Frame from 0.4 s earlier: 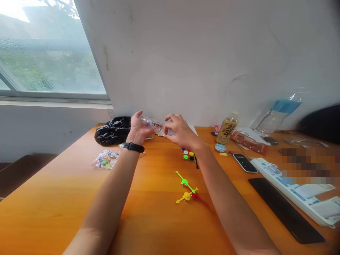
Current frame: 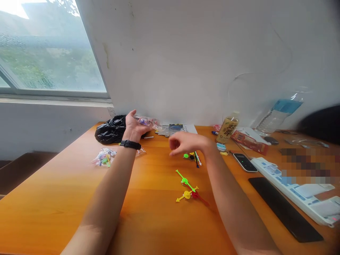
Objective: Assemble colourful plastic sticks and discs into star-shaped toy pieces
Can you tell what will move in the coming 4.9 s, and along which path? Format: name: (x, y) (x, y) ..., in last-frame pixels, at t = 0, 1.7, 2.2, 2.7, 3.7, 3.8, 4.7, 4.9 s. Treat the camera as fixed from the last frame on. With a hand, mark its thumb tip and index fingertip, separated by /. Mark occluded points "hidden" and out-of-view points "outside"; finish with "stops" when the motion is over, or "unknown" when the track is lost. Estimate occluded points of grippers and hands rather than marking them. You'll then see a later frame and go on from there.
clear zip bag of toy pieces: (148, 123) (156, 124) (161, 126) (163, 128) (172, 145) (171, 144) (164, 149) (166, 151)
green stick-and-disc toy: (185, 181) (153, 121) hidden hidden (175, 146) (173, 144) (167, 147) (167, 148)
right hand: (171, 157)/(173, 151) (160, 121)/(162, 119) (168, 115)/(171, 115) (174, 120)/(170, 112) (178, 133)/(172, 125) (178, 133)/(172, 121) (174, 131)/(175, 134) (180, 130)/(179, 133)

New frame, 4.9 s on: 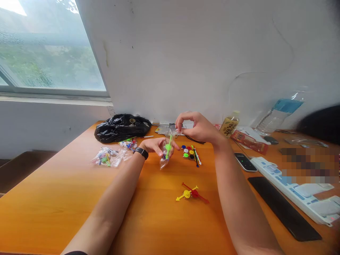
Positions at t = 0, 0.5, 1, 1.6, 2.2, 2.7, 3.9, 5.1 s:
clear zip bag of toy pieces: (167, 150) (160, 130) (165, 134) (168, 141) (171, 140) (170, 139) (170, 137) (170, 136)
green stick-and-disc toy: (168, 147) (159, 130) (165, 134) (170, 141) (171, 140) (171, 139) (171, 137) hidden
yellow stick-and-disc toy: (187, 193) (187, 193) (183, 194) (184, 117) (180, 118) (176, 125) (175, 138) (174, 138)
red stick-and-disc toy: (195, 193) (195, 193) (195, 208) (190, 205) (190, 205) (190, 205) (190, 205) (171, 134)
left hand: (162, 157)/(177, 150) (164, 132)/(160, 134) (167, 141)/(167, 136) (173, 148)/(173, 143) (175, 148)/(174, 143) (175, 147)/(174, 144) (175, 150)/(176, 143) (176, 145)/(172, 145)
right hand: (181, 130)/(180, 132) (181, 185)/(180, 171) (190, 202)/(182, 197) (179, 118)/(183, 115) (175, 119)/(182, 120) (175, 128)/(179, 128) (176, 130)/(176, 134) (180, 128)/(179, 127)

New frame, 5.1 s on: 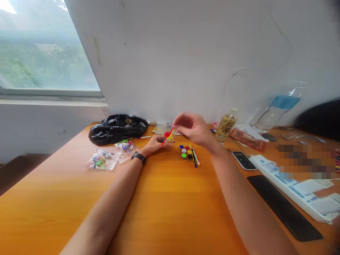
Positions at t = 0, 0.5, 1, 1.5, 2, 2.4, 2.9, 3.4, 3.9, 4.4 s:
clear zip bag of toy pieces: (167, 137) (169, 137) (169, 139) (170, 141) (169, 144) (167, 145) (162, 145) (160, 140) (168, 140) (162, 140)
green stick-and-disc toy: hidden (170, 140) (170, 141) (172, 142) (169, 144) (167, 146) (163, 149) (161, 143) (171, 144) (164, 146)
yellow stick-and-disc toy: (171, 138) (173, 140) hidden hidden hidden (160, 145) (154, 144) (152, 140) (159, 143) (154, 142)
red stick-and-disc toy: (167, 135) (174, 128) (175, 138) (176, 141) (176, 142) (173, 145) (169, 148) (167, 142) (176, 142) (171, 143)
left hand: (173, 146)/(169, 145) (174, 147)/(168, 147) (174, 148)/(171, 147) (174, 148)/(174, 145) (173, 137)/(176, 137) (168, 135)/(169, 137) (167, 133)/(163, 136) (164, 116)/(161, 130) (167, 128)/(166, 124) (165, 126)/(165, 120)
right hand: (176, 128)/(175, 127) (180, 125)/(177, 127) (179, 132)/(173, 134) (180, 137)/(174, 138) (175, 132)/(175, 136) (176, 137)/(170, 135) (171, 138)/(168, 137) (169, 130)/(168, 124) (175, 124)/(175, 125) (175, 130)/(177, 133)

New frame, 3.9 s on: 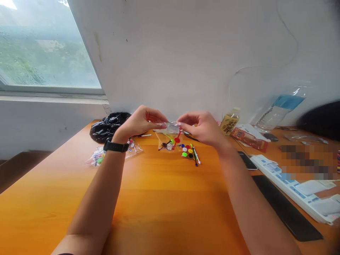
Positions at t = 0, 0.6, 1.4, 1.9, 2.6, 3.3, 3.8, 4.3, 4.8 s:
clear zip bag of toy pieces: (169, 138) (163, 138) (169, 131) (169, 131) (170, 133) (171, 133) (169, 133) (170, 139) (167, 140)
green stick-and-disc toy: (172, 142) (166, 144) (169, 135) (169, 135) (172, 137) (173, 134) (172, 134) (173, 141) (171, 142)
red stick-and-disc toy: (177, 140) (172, 141) (176, 133) (176, 133) (178, 134) (178, 133) (179, 133) (180, 140) (175, 140)
left hand: (169, 125)/(167, 122) (166, 124)/(167, 118) (162, 118)/(164, 116) (168, 120)/(166, 115) (164, 119)/(165, 117) (169, 118)/(165, 120) (167, 118)/(167, 119) (174, 126)/(170, 128) (167, 127)/(166, 126)
right hand: (177, 121)/(177, 123) (177, 128)/(179, 130) (184, 117)/(181, 119) (182, 117)/(180, 113) (185, 119)/(180, 118) (182, 118)/(181, 118) (185, 118)/(181, 120) (174, 125)/(178, 131) (177, 130)/(177, 133)

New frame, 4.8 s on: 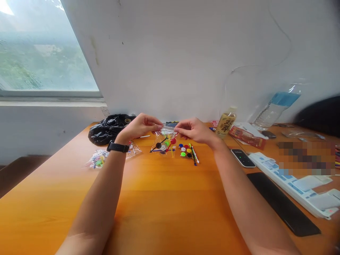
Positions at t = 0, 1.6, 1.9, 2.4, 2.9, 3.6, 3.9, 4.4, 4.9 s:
clear zip bag of toy pieces: (165, 141) hidden (131, 146) stops
green stick-and-disc toy: (167, 143) hidden hidden (134, 146) stops
red stick-and-disc toy: (173, 141) hidden hidden (129, 149) stops
green plastic disc: (183, 154) (183, 154) (183, 154) (183, 154) (183, 154) (179, 161) (174, 167) (179, 160) (177, 159)
white plastic disc: (183, 149) (183, 149) (183, 149) (183, 149) (183, 149) (180, 152) (179, 153) (177, 154) (169, 158)
blue plastic disc: (181, 146) (181, 146) (181, 146) (181, 146) (181, 146) (171, 153) (168, 156) (167, 160) (166, 160)
bunch of colourful plastic sticks: (194, 154) (194, 154) (194, 154) (194, 154) (193, 155) (192, 149) (193, 152) (188, 151) (183, 150)
left hand: (164, 128)/(163, 127) (179, 134)/(184, 137) (175, 133)/(178, 130) (195, 160)/(193, 145) (178, 155)/(173, 140) (172, 162)/(173, 149) (168, 164)/(174, 150) (176, 169)/(176, 150) (173, 164)/(178, 152)

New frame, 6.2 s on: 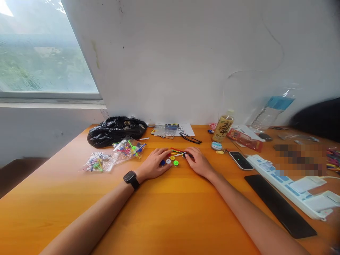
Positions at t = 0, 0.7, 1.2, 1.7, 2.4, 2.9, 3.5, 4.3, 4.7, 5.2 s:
white plastic disc: (168, 161) (168, 161) (168, 161) (166, 162) (164, 163) (162, 163) (159, 162) stops
left hand: (172, 164)/(174, 153) (172, 164)/(174, 152) (172, 163)/(174, 158) (171, 163)/(175, 160) (170, 163)/(171, 162) (167, 158)/(168, 159) (167, 159)/(170, 157) (165, 159)/(167, 157) (163, 156)/(165, 156) (171, 166)/(174, 161)
right hand: (186, 155)/(181, 152) (186, 156)/(180, 154) (181, 160)/(176, 156) (183, 159)/(177, 156) (182, 160)/(177, 156) (183, 159)/(180, 161) (181, 160)/(176, 152) (189, 156)/(187, 151) (193, 155)/(189, 155) (192, 153)/(190, 154)

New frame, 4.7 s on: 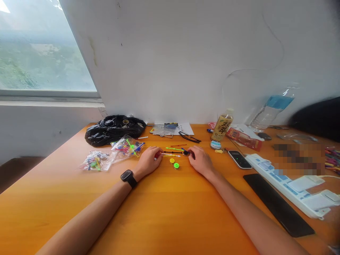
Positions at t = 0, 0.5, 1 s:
left hand: (161, 155)/(163, 155) (169, 165)/(173, 160) (154, 148)/(160, 149)

